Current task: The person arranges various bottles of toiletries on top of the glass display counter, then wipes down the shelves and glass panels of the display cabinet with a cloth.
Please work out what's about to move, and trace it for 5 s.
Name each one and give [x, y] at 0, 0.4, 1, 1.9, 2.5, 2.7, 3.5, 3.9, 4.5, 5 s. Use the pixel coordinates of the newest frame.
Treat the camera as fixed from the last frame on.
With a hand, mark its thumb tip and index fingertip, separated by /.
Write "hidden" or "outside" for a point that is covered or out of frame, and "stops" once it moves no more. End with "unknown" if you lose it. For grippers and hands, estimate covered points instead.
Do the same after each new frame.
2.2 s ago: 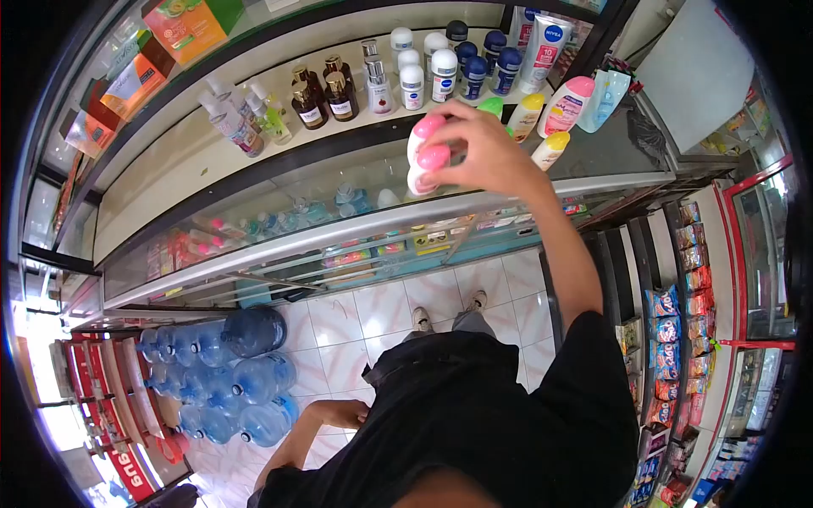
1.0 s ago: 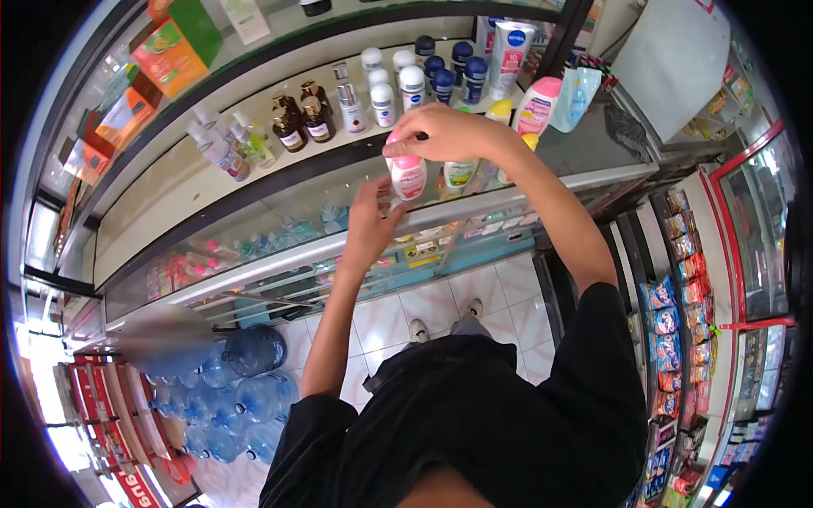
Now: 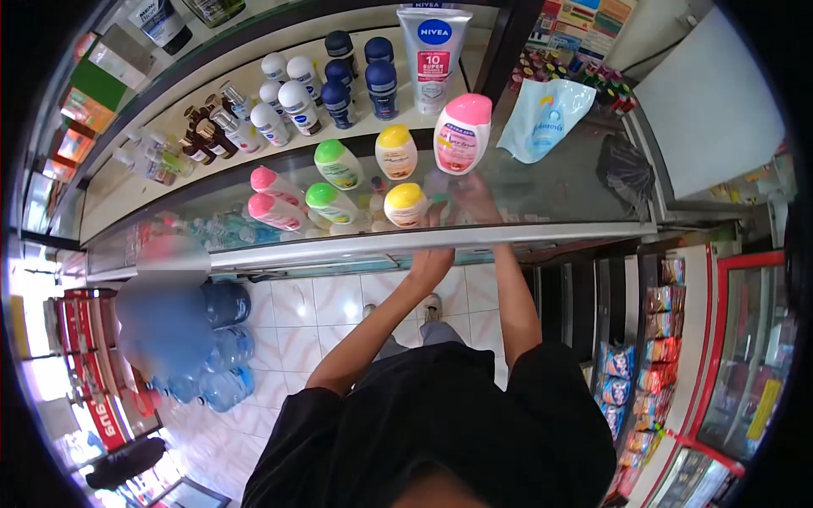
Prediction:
clear bottle with lilac cap: hidden hidden [492, 286] [520, 172] [517, 167] stops
clear bottle with green cap: hidden hidden hidden [486, 206] [475, 192] stops
small clear pink bottle: hidden hidden hidden hidden hidden hidden hidden hidden [431, 268] [334, 323]
left hand: [449, 238]/[454, 210] [447, 213]/[446, 190] [452, 270]/[457, 255] [490, 209]/[507, 186] [487, 205]/[494, 167] [487, 203]/[493, 159] [430, 248]/[424, 240] [415, 245]/[416, 239] [433, 271]/[426, 260] [341, 326]/[319, 319]
right hand: [454, 189]/[458, 167] [438, 187]/[436, 169] [487, 289]/[491, 278] [513, 185]/[520, 159] [515, 186]/[522, 150] [515, 191]/[521, 153] [429, 194]/[431, 186] [423, 195]/[423, 185] [417, 197]/[414, 186] [444, 292]/[441, 281]

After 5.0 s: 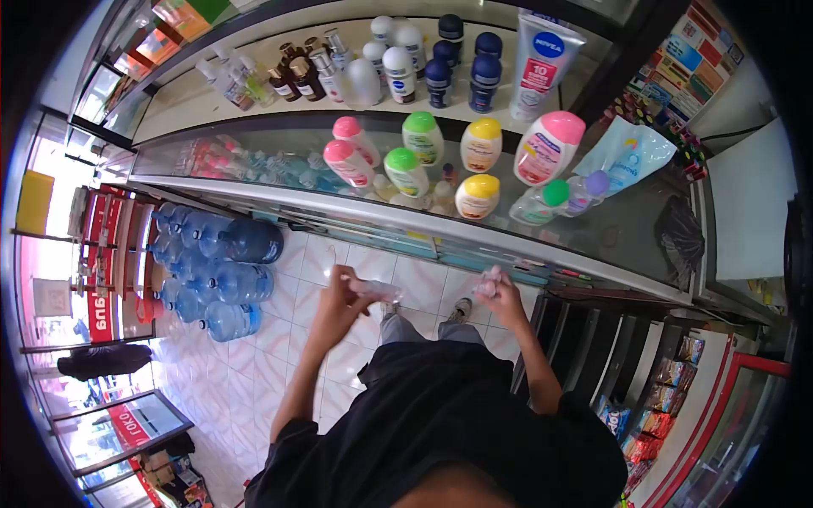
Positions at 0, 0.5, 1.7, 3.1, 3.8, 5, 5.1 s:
small clear pink bottle: [368, 288] [264, 177] [298, 134] [297, 142] [291, 143] [287, 134] [287, 134]
small clear pink bottle: [485, 288] [280, 245] [301, 162] stops
small clear pink bottle: [494, 276] [289, 220] [320, 136] [316, 143] stops
left hand: [375, 293]/[355, 279] [238, 184]/[220, 166] [267, 133]/[270, 123] [285, 144]/[293, 136] [282, 129]/[287, 115] [451, 273]/[462, 248] [461, 268]/[467, 240]
right hand: [479, 295]/[479, 283] [269, 260]/[267, 236] [287, 174]/[297, 148] [281, 177]/[289, 155] [287, 178]/[294, 150] [473, 201]/[479, 191] [470, 196]/[476, 185]

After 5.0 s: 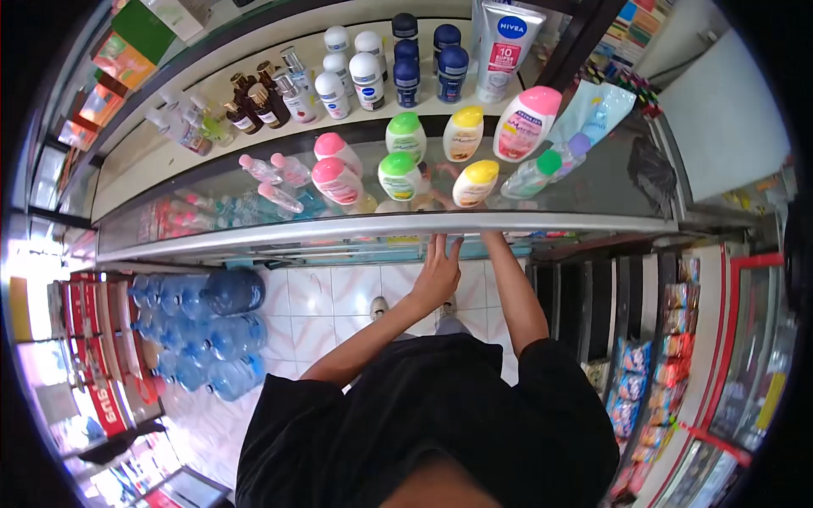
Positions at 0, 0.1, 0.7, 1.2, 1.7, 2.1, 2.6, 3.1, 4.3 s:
orange bottle with white cap: hidden hidden hidden hidden [430, 297] [238, 301] [189, 200] [204, 187] [206, 185]
small orange bottle with purple cap: hidden hidden hidden hidden [491, 281] [300, 282] [213, 185] [224, 180] [227, 193]
yellow bottle with white cap: hidden hidden hidden hidden [485, 295] [321, 306] [222, 208] [230, 203] [189, 215]
left hand: [454, 265]/[459, 238] [462, 258]/[461, 230] [449, 239]/[448, 224] [439, 229]/[441, 216] [437, 303]/[427, 286] [241, 311]/[231, 292] [185, 204]/[179, 179] [203, 194]/[194, 167] [184, 221]/[169, 206]
right hand: [453, 191]/[456, 180] [448, 187]/[450, 176] [440, 184]/[440, 173] [460, 205]/[463, 194] [476, 302]/[479, 290] [310, 326]/[295, 303] [202, 231]/[213, 204] [213, 227]/[219, 197] [227, 221]/[215, 207]

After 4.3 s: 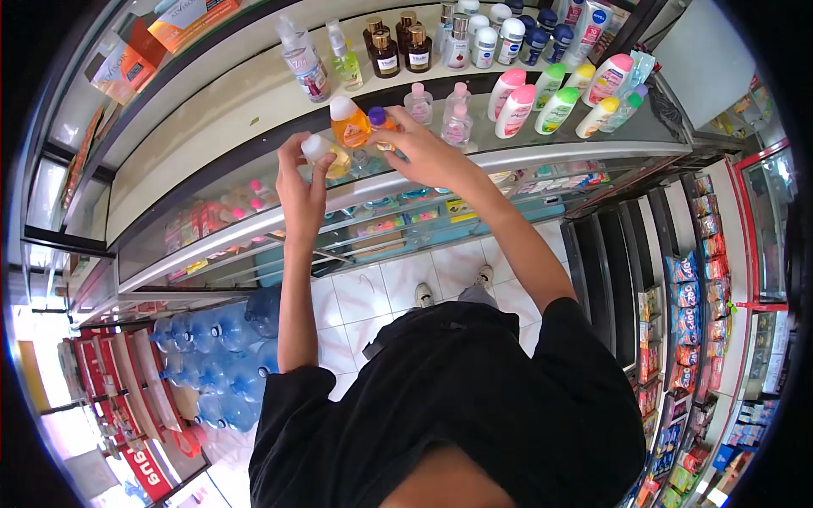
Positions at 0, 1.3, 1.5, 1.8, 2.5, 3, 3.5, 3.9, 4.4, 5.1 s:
cream lotion bottle: hidden hidden hidden [529, 199] [675, 106] [653, 83] stops
small yellow baby shampoo bottle: hidden hidden hidden hidden hidden [519, 191] [665, 184] [676, 116] [654, 104] [654, 104]
small yellow baby shampoo bottle: hidden hidden hidden hidden hidden [509, 223] [647, 214] [667, 131] [649, 116] [647, 113]
left hand: [332, 154]/[306, 137] [485, 180]/[488, 172] [482, 174]/[483, 162] [486, 171]/[480, 157] [469, 162]/[454, 145] [517, 191]/[508, 185] [664, 193]/[665, 181] [686, 119]/[686, 99] [667, 96]/[664, 91] [577, 228]/[578, 215]
right hand: [386, 157]/[369, 141] [501, 176]/[501, 169] [504, 180]/[504, 174] [538, 206]/[535, 188] [683, 104]/[684, 100] [661, 84]/[660, 76] [695, 171]/[688, 148] [679, 126]/[674, 109] [655, 112]/[657, 97] [599, 241]/[591, 227]

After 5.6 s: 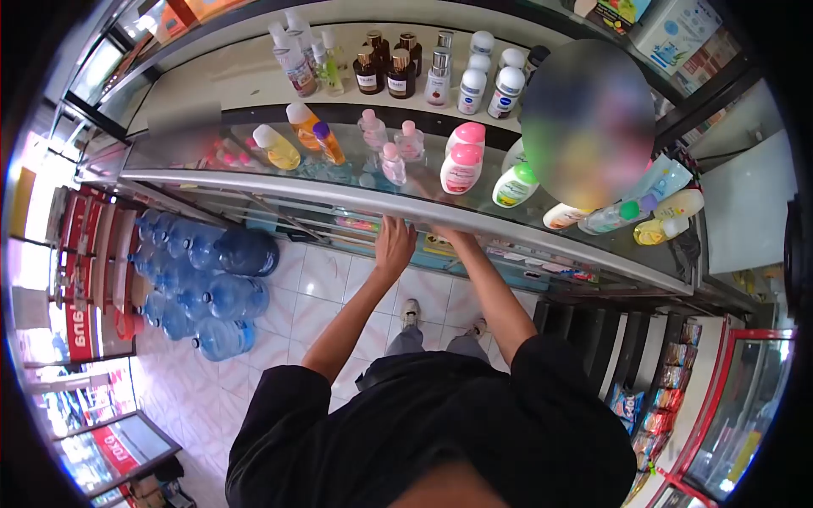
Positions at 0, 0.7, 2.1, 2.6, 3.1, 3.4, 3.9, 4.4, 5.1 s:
small white bottle with teal label: hidden [444, 266] [669, 250] stops
left hand: [413, 227]/[399, 210] [413, 225]/[404, 209] [660, 255]/[675, 233] [662, 322]/[692, 295] [409, 295]/[410, 276] [351, 298]/[369, 296] [387, 215]/[366, 193] [384, 202]/[372, 176] [261, 276]/[235, 241]
right hand: [428, 193]/[434, 173] [446, 274]/[462, 257] [686, 273]/[703, 247] [710, 294]/[719, 278] [417, 345]/[416, 309] [373, 301]/[365, 286] [401, 181]/[405, 167] [392, 188]/[398, 166] [384, 209]/[401, 191]

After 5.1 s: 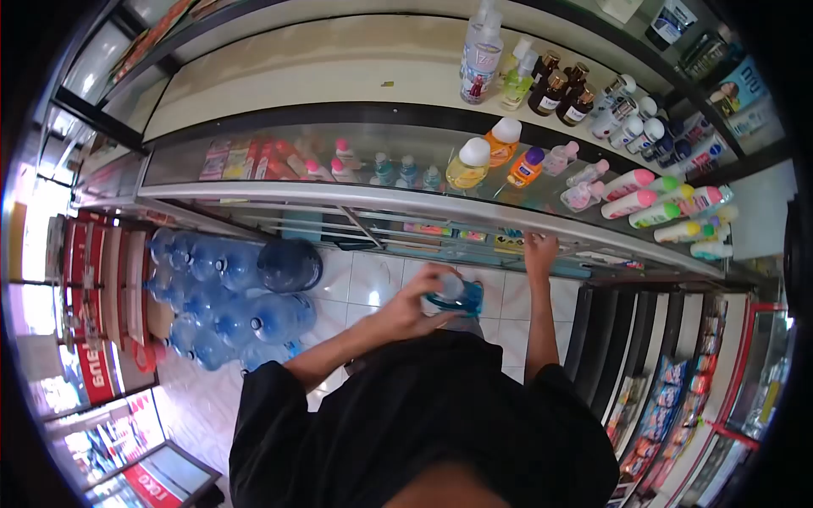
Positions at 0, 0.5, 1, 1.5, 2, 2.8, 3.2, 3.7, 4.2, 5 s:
blue Listerine bottle: [455, 295] [389, 121] [414, 101] [411, 95] [416, 102] stops
blue Listerine bottle: hidden [448, 258] [401, 156] [404, 147] stops
pale teal Listerine bottle: hidden hidden hidden hidden hidden hidden [461, 290] [283, 156] [318, 99] [336, 98]
pale teal Listerine bottle: hidden hidden hidden hidden hidden hidden [513, 238] [382, 247] [311, 150] [309, 140]
left hand: [458, 318]/[445, 285] [403, 135]/[379, 73] [400, 125]/[410, 82] [390, 130]/[402, 92] [410, 313]/[418, 300] [474, 224]/[468, 212] [468, 300]/[462, 269] [318, 167]/[265, 143] [331, 119]/[308, 82] [321, 133]/[325, 105]
right hand: [525, 226]/[543, 208] [451, 282]/[471, 231] [399, 167]/[396, 112] [414, 149]/[408, 93] [474, 272]/[475, 264] [484, 181]/[490, 162] [510, 246]/[516, 226] [395, 269]/[389, 225] [316, 163]/[331, 130] [293, 201]/[309, 158]

